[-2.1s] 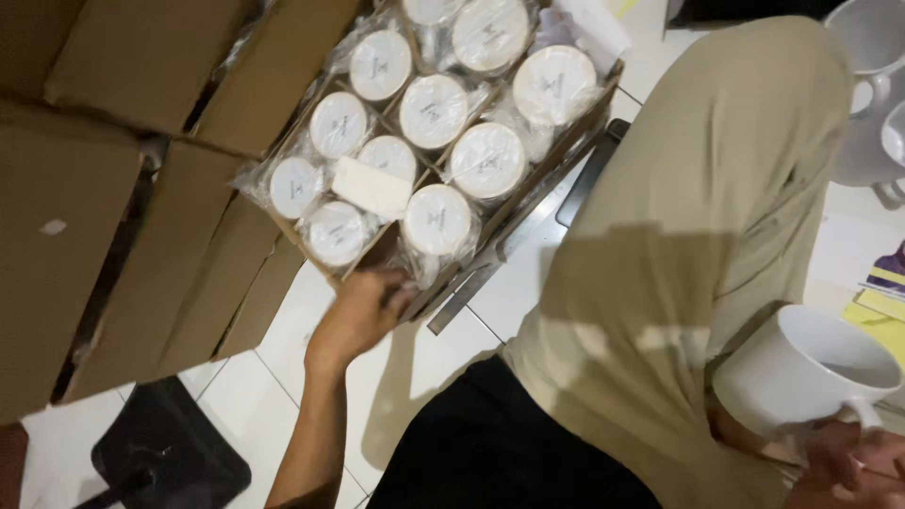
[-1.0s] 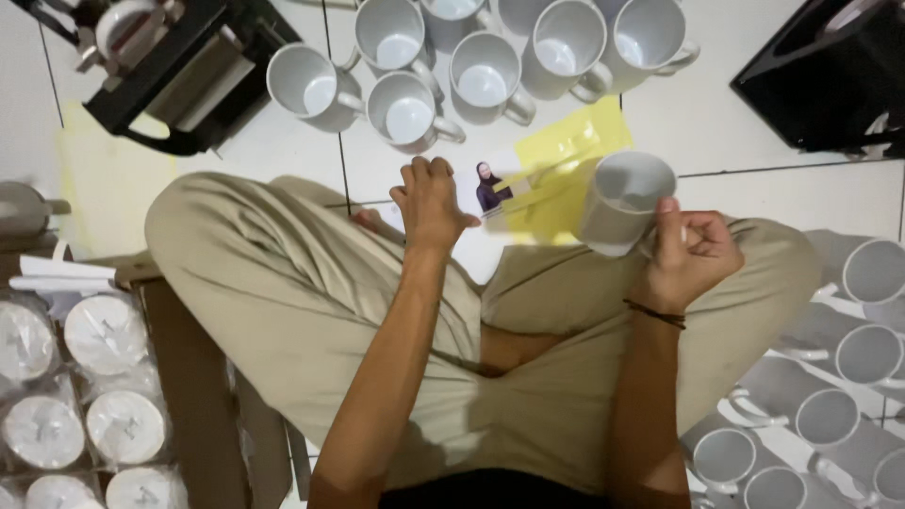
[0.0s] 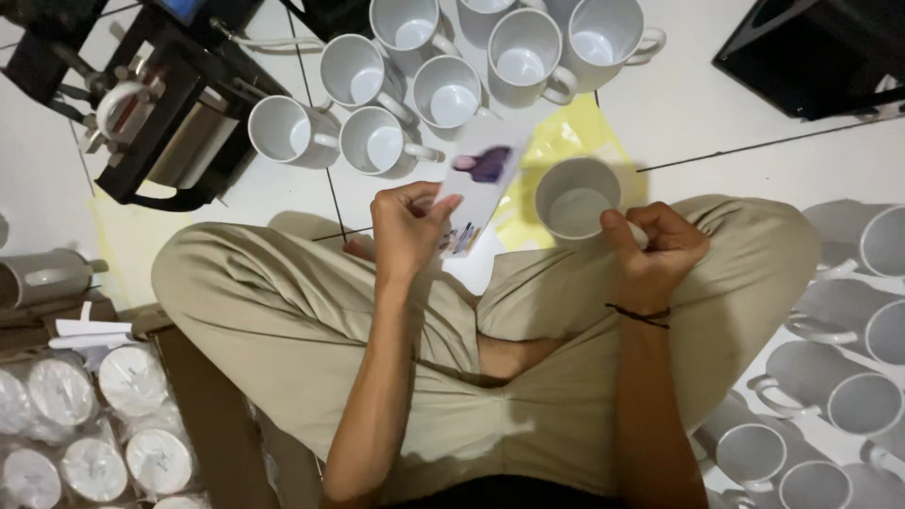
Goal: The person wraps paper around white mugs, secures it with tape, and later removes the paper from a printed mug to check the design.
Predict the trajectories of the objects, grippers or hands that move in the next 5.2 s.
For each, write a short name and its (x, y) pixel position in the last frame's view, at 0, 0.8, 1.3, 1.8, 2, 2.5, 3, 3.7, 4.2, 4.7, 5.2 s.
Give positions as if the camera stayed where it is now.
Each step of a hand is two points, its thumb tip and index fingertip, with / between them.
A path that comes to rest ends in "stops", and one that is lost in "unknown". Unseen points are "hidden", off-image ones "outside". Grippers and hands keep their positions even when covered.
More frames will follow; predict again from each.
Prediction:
white ceramic mug: (578, 202) (552, 221) (561, 212) (558, 209) (541, 209) (528, 221) (514, 215) (493, 225) (498, 223) (493, 215) (492, 225)
printed transfer paper: (477, 188) (506, 232) (546, 250) (545, 243) (534, 236) (520, 234) (503, 228) (482, 237) stops
left hand: (461, 213)/(454, 201) (502, 245)/(511, 199) (541, 231)/(535, 162) (538, 221)/(528, 163) (529, 215)/(515, 167) (541, 238)/(524, 222) (529, 246)/(508, 214) (494, 263)/(483, 208) (500, 261)/(488, 207) (491, 258)/(481, 198) (493, 264)/(503, 218)
right hand: (608, 209)/(626, 244) (598, 225)/(608, 259) (618, 200)/(579, 200) (612, 199)/(598, 228) (595, 207)/(580, 223) (583, 214)/(572, 224) (554, 233)/(594, 200) (517, 274)/(547, 225) (511, 276)/(548, 228) (520, 270)/(550, 218) (502, 278)/(535, 232)

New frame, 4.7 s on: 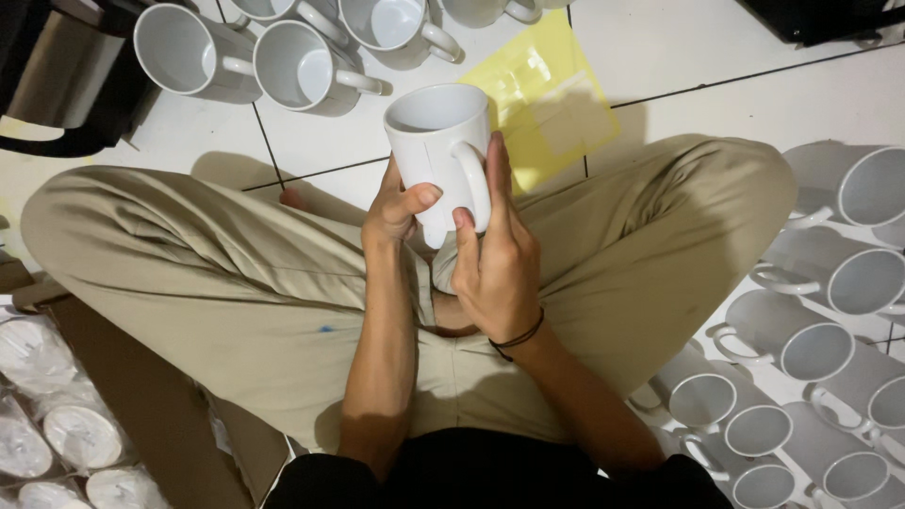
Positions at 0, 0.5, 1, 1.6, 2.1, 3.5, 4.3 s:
white ceramic mug: (440, 153) (437, 165) (441, 163) (430, 158) (440, 162) (372, 139) (385, 132)
printed transfer paper: (426, 168) (423, 177) (425, 177) (416, 174) (424, 174) (391, 174) (392, 177)
left hand: (443, 203)/(433, 133) (443, 210)/(455, 157) (448, 207)/(464, 156) (447, 215)/(450, 151) (441, 213)/(468, 164) (419, 186)/(377, 115) (414, 199)/(367, 133)
right hand: (465, 217)/(499, 154) (446, 228)/(480, 172) (451, 226)/(481, 175) (426, 234)/(471, 169) (415, 222)/(485, 171) (552, 138)/(572, 85) (538, 127)/(556, 104)

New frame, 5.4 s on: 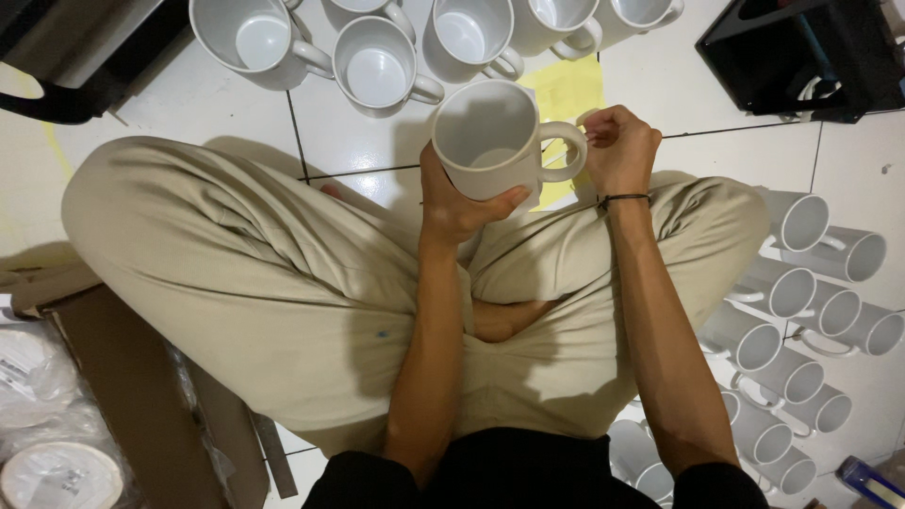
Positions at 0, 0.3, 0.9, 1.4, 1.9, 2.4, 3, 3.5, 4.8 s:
white ceramic mug: (488, 144) (489, 143) (490, 143) (488, 141) (489, 143) (486, 142) (478, 151) (488, 175) (490, 140)
printed transfer paper: (488, 185) (487, 184) (488, 182) (487, 182) (488, 183) (485, 183) (490, 196) (488, 212) (490, 167)
strip of tape: hidden hidden hidden hidden (584, 132) (596, 123) (620, 182) (612, 256) (566, 173)
left hand: (517, 200)/(482, 137) (520, 197)/(481, 135) (520, 197)/(487, 137) (524, 196)/(486, 133) (520, 197)/(486, 135) (518, 198)/(483, 134) (509, 221)/(484, 150) (537, 261)/(483, 151) (544, 184)/(510, 129)
right hand: (576, 141)/(588, 134) (567, 143)/(576, 136) (568, 146)/(579, 138) (566, 144)/(582, 136) (595, 144)/(592, 133) (595, 124)/(611, 117) (628, 205)/(632, 203) (650, 296)/(672, 286) (573, 182)/(597, 127)

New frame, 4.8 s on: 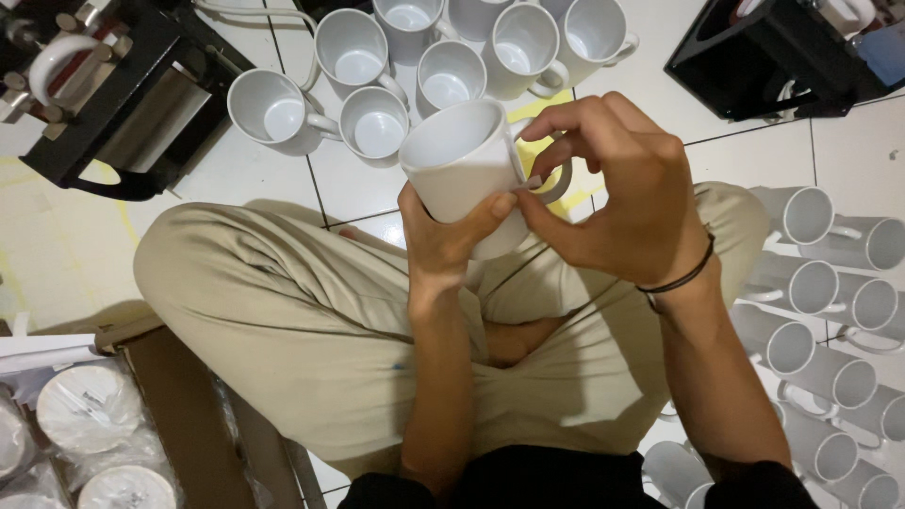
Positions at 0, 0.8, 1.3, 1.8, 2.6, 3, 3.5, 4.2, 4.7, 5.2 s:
white ceramic mug: (464, 173) (458, 174) (460, 175) (471, 179) (405, 172) (426, 167) (431, 165) (432, 163) stops
printed transfer paper: (467, 194) (463, 194) (465, 195) (476, 199) (411, 183) (431, 180) (434, 178) (436, 175) stops
left hand: (510, 201)/(482, 162) (498, 216)/(471, 171) (499, 212)/(476, 173) (512, 215)/(479, 167) (454, 182)/(404, 166) (475, 191)/(429, 168) (476, 185)/(436, 167) (474, 182)/(436, 165) (475, 182)/(438, 165) (481, 180)/(443, 166)
right hand: (530, 195)/(535, 149) (513, 205)/(557, 136) (523, 204)/(558, 136) (539, 169)/(570, 140) (545, 188)/(558, 170) (546, 183)/(563, 173) (541, 185)/(558, 170) (562, 175)/(567, 167) (556, 175)/(565, 166) (539, 177)/(557, 167)

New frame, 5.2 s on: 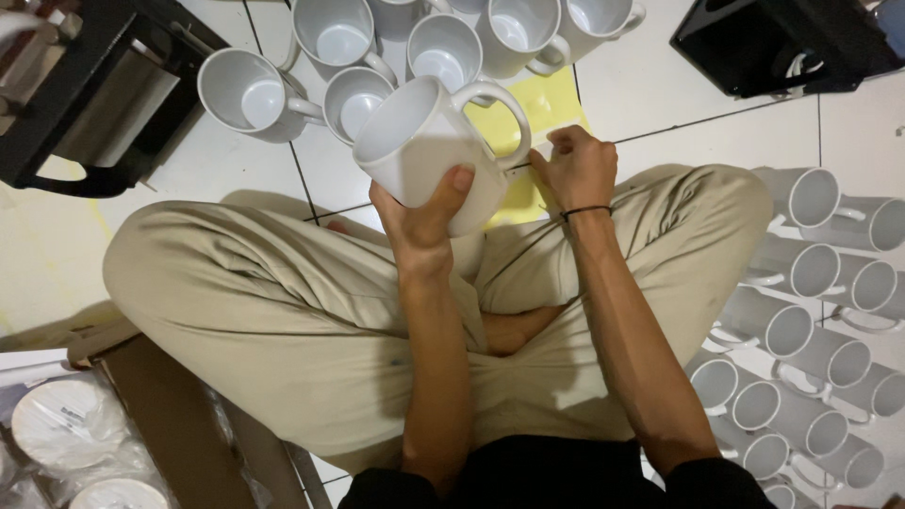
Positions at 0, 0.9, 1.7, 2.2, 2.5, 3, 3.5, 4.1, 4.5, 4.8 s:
white ceramic mug: (428, 151) (429, 153) (434, 156) (430, 159) (422, 163) (439, 452) (420, 496) outside outside outside
printed transfer paper: (433, 164) (433, 166) (439, 168) (435, 172) (426, 177) (497, 390) (463, 426) (496, 472) outside outside
strip of tape: hidden hidden (549, 135) (568, 138) (591, 134) (595, 336) (568, 508) (598, 490) (570, 473) outside
left hand: (476, 173)/(434, 157) (478, 174)/(434, 158) (488, 176)/(442, 163) (486, 172)/(439, 160) (471, 185)/(409, 154) (445, 502)/(444, 343) (423, 381)/(494, 397) (434, 475)/(484, 429) (476, 489)/(530, 457) outside/(550, 488)
right hand: (535, 160)/(554, 149) (554, 147)/(553, 142) (565, 143)/(563, 144) (565, 147)/(567, 141) (588, 144)/(601, 133) (687, 380)/(656, 374) outside (631, 494)/(603, 443) (558, 470)/(569, 446) outside/(578, 471)

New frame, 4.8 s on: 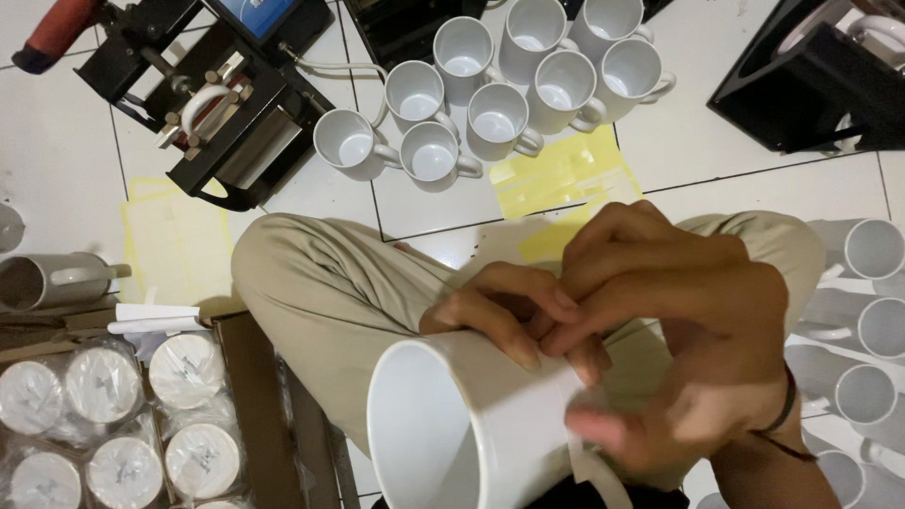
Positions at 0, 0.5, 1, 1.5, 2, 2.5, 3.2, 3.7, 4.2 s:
white ceramic mug: (471, 421) (515, 410) (648, 305) (658, 287) (610, 274) (367, 172) (324, 192) stops
printed transfer paper: (515, 403) (570, 380) (609, 368) (608, 288) (564, 272) (357, 220) (317, 222) stops
strip of tape: (566, 385) (609, 370) hidden hidden hidden hidden hidden hidden hidden
left hand: (484, 366)/(532, 364) (509, 379)/(572, 352) (640, 381)/(652, 247) (631, 349)/(652, 245) (569, 322)/(598, 224) (554, 207)/(563, 206) (587, 209)/(599, 227) (573, 211)/(584, 225) (579, 220)/(580, 214)
right hand: (562, 433)/(552, 351) (611, 401)/(600, 327) (784, 356)/(737, 312) (714, 295)/(718, 314) (658, 285)/(664, 295) (371, 209)/(401, 234) (322, 211)/(348, 231) (345, 224)/(362, 210) (565, 246)/(575, 203)

